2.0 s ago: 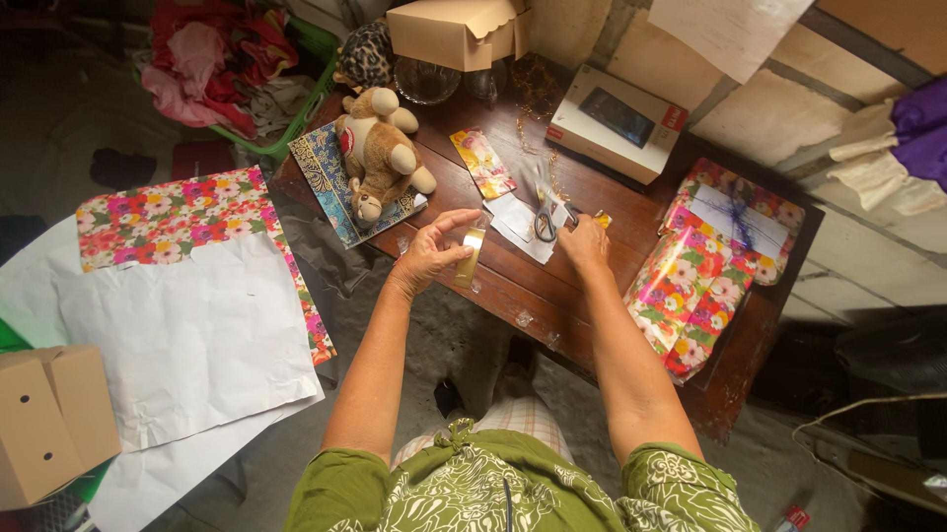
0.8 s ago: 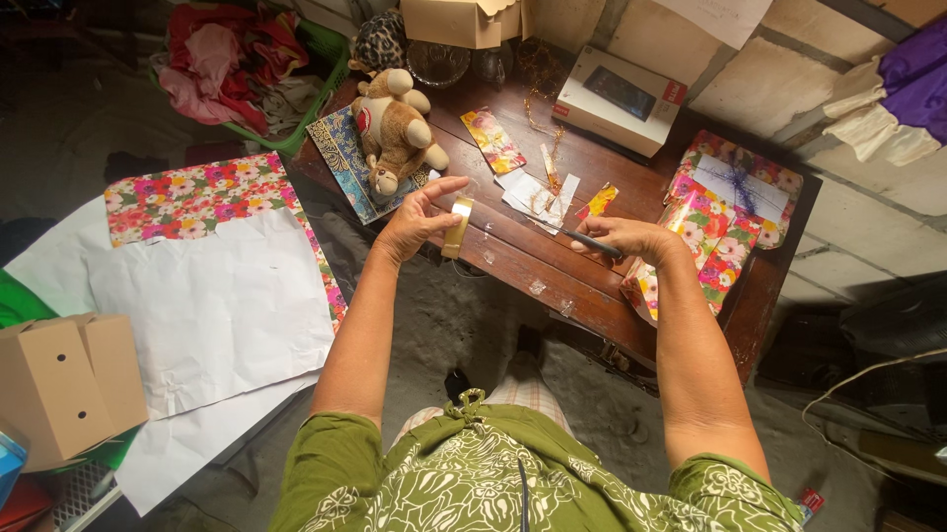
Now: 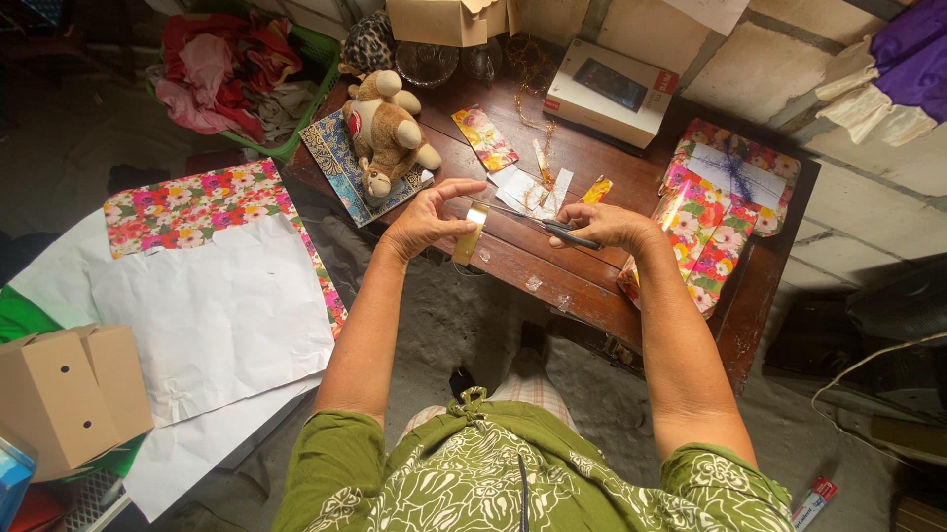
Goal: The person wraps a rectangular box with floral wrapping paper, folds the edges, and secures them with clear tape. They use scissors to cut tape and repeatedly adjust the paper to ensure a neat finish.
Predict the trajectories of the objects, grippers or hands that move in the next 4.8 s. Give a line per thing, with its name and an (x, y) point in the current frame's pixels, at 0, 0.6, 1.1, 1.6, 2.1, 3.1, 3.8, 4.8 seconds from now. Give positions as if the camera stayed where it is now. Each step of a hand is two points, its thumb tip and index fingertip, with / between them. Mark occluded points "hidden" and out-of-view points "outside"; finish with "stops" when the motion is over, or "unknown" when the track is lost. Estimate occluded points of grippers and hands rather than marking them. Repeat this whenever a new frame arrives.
black-handled scissors: (542, 225) (538, 222) (538, 222) (537, 223) (532, 222) (534, 222) (549, 202) (559, 202)
roll of tape: (469, 236) (475, 235) (476, 232) (476, 231) (476, 231) (480, 236) (473, 213) (491, 217)
left hand: (479, 231)/(485, 187) (483, 233)/(492, 188) (484, 228)/(493, 185) (486, 230)/(498, 184) (487, 228)/(500, 182) (493, 231)/(507, 180) (478, 212)/(475, 147) (497, 227)/(501, 164)
right hand: (552, 246)/(558, 234) (550, 245)/(556, 235) (549, 243)/(561, 239) (543, 245)/(557, 242) (538, 241)/(553, 240) (535, 240)/(553, 240) (550, 226)/(579, 212) (512, 197)/(514, 196)

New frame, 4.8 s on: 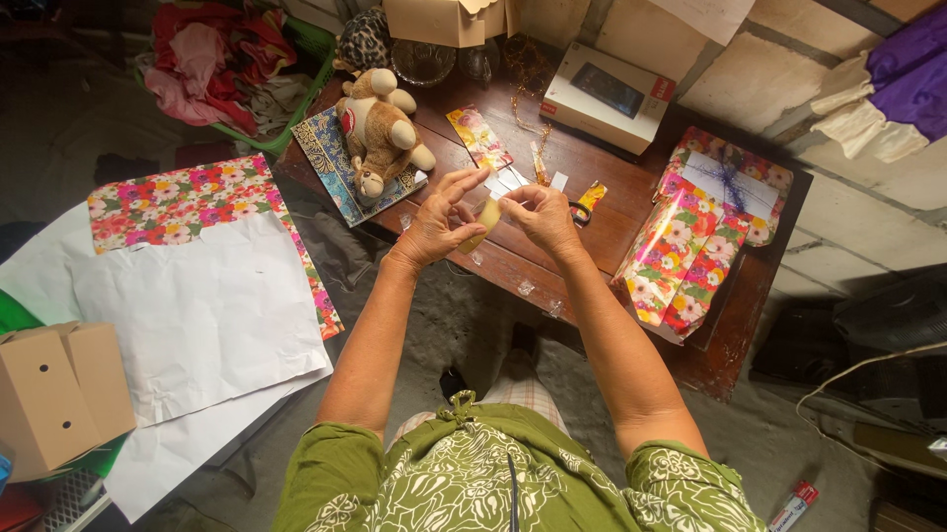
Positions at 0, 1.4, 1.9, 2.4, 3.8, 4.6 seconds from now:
roll of tape: (479, 225) (453, 220) (444, 213) stops
strip of clear tape: (496, 183) (499, 189) (511, 170) (562, 220) (736, 260) (749, 249)
left hand: (485, 235)/(490, 172) (461, 225)/(463, 178) (491, 204)/(476, 150) (534, 254)/(553, 191) (633, 253)/(619, 220) (660, 237)/(637, 207)
right hand: (501, 203)/(504, 202) (528, 200)/(540, 184) (543, 198)/(545, 189) (571, 240)/(573, 235) (749, 269)/(750, 264) (701, 251)/(744, 248)

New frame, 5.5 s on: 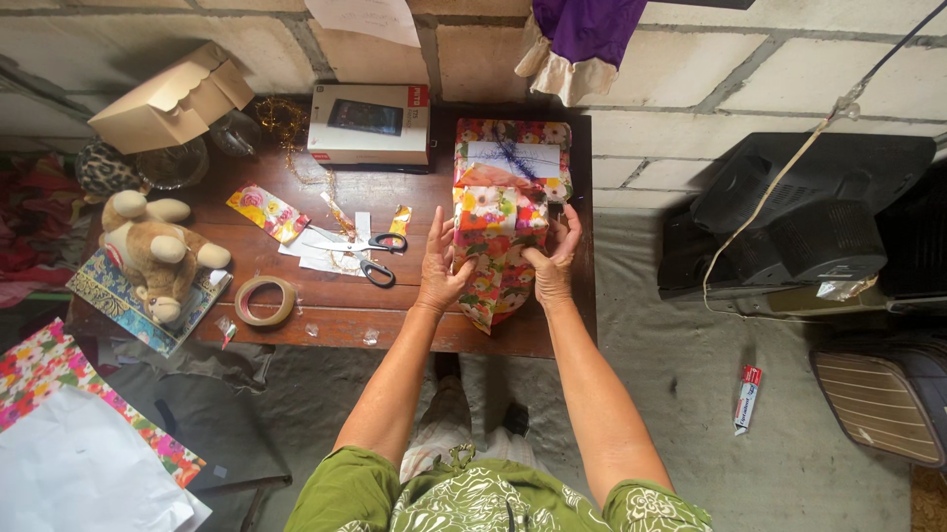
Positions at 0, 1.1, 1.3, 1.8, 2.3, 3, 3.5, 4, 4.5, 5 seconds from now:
floral-wrapped box without ribbon: (497, 248) (499, 274) (498, 275) (492, 276) (494, 278) (497, 278) (499, 275) (492, 276) (484, 276) (483, 277)
strip of clear tape: (558, 216) (550, 224) (549, 224) hidden hidden hidden hidden hidden hidden (514, 223)
left hand: (475, 261)/(438, 209) (477, 259)/(457, 251) (473, 256)/(455, 254) (472, 256)/(452, 255) (474, 256)/(438, 224) (476, 255)/(459, 243) (475, 266)/(491, 248) (474, 256)/(446, 230) (476, 254)/(462, 256) (467, 254)/(463, 247)
right hand: (526, 251)/(566, 205) (524, 287)/(562, 229) (525, 289)/(560, 229) (519, 253)/(555, 197) (510, 247)/(528, 203) (503, 242)/(539, 196) (508, 238)/(543, 194) (502, 255)/(526, 209) (493, 267)/(500, 235) (504, 272)/(525, 228)

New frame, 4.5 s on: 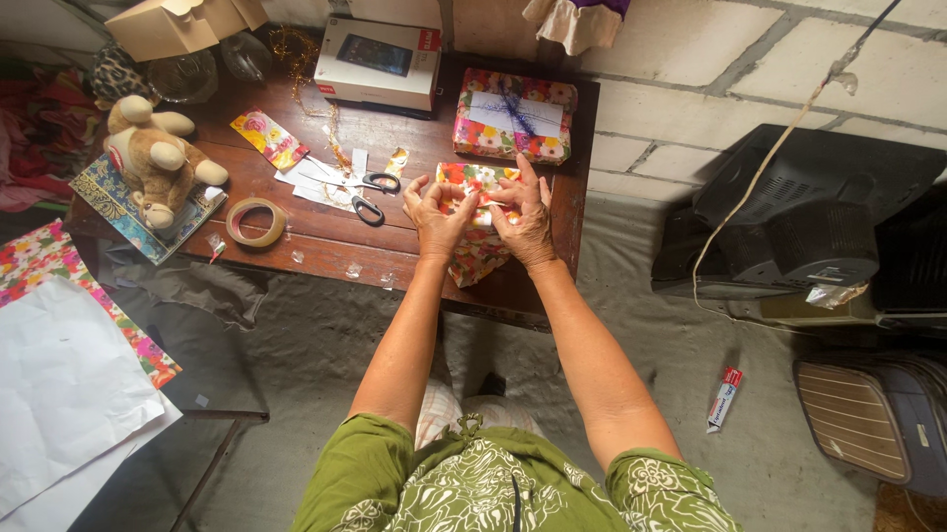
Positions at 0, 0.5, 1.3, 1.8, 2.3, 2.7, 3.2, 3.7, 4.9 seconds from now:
strip of clear tape: hidden (514, 165) (514, 187) hidden hidden hidden hidden hidden hidden
left hand: (474, 197)/(460, 197) (465, 197)/(463, 190) (478, 196)/(475, 190) (492, 200)/(476, 193) (494, 203)/(477, 191) (492, 204)/(476, 192) (487, 202)/(475, 192) (488, 202)/(475, 191) (458, 203)/(452, 183)
right hand: (488, 210)/(499, 176) (498, 215)/(524, 171) (509, 192)/(519, 201) (511, 196)/(518, 201) (511, 197)/(517, 201) (504, 200)/(513, 201) (514, 198)/(543, 183) (524, 195)/(551, 176) (526, 212)/(524, 206)

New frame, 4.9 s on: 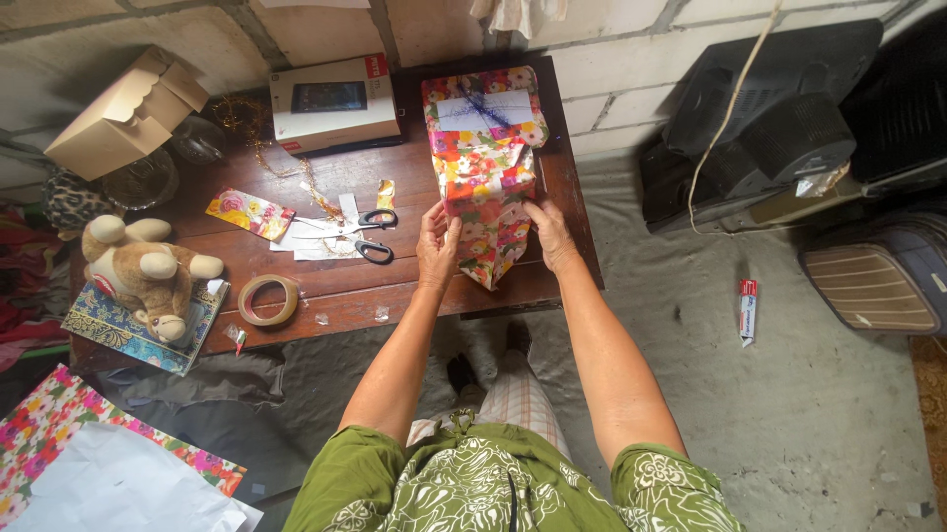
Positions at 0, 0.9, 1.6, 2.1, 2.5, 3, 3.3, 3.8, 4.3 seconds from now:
floral-wrapped box without ribbon: (488, 211) (475, 226) (479, 218) (485, 211) (479, 185) (467, 173) stops
left hand: (459, 219)/(445, 201) (442, 234)/(428, 221) (446, 227)/(435, 206) (438, 184)/(437, 184) (425, 156)/(432, 177) (421, 166)/(412, 139) (449, 206)/(405, 152) (471, 222)/(424, 155) (458, 209)/(446, 176)
right hand: (528, 207)/(522, 201) (510, 211)/(511, 210) (518, 208)/(513, 210) (521, 167)/(510, 192) (521, 127)/(504, 176) (511, 133)/(494, 167) (530, 162)/(509, 149) (473, 216)/(475, 166) (479, 196)/(477, 166)

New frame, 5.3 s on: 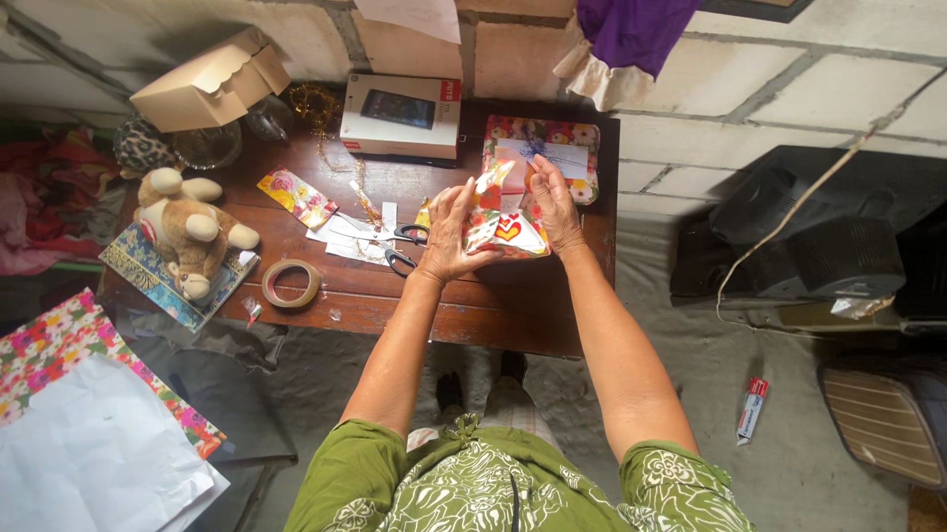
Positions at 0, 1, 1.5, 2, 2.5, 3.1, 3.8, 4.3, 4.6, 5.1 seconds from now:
floral-wrapped box without ribbon: (507, 219) (501, 215) (499, 217) (511, 221) (505, 229) (513, 232) (522, 237) (530, 228) (540, 230) (546, 227)
left hand: (502, 257)/(470, 180) (497, 260)/(460, 191) (447, 220)/(461, 186) (464, 221)/(457, 197) (470, 238)/(451, 212) (478, 263)/(479, 241) (479, 259)/(457, 220) (483, 257)/(464, 201) (502, 250)/(500, 194) (509, 241)/(505, 206)
right hand: (542, 175)/(535, 159) (553, 213)/(536, 192) (576, 222)/(560, 204) (586, 215)/(561, 207) (593, 203)/(571, 193) (587, 209)/(554, 192) (539, 242)/(549, 243) (542, 232)/(555, 209) (552, 234)/(569, 202) (589, 230)/(595, 216)

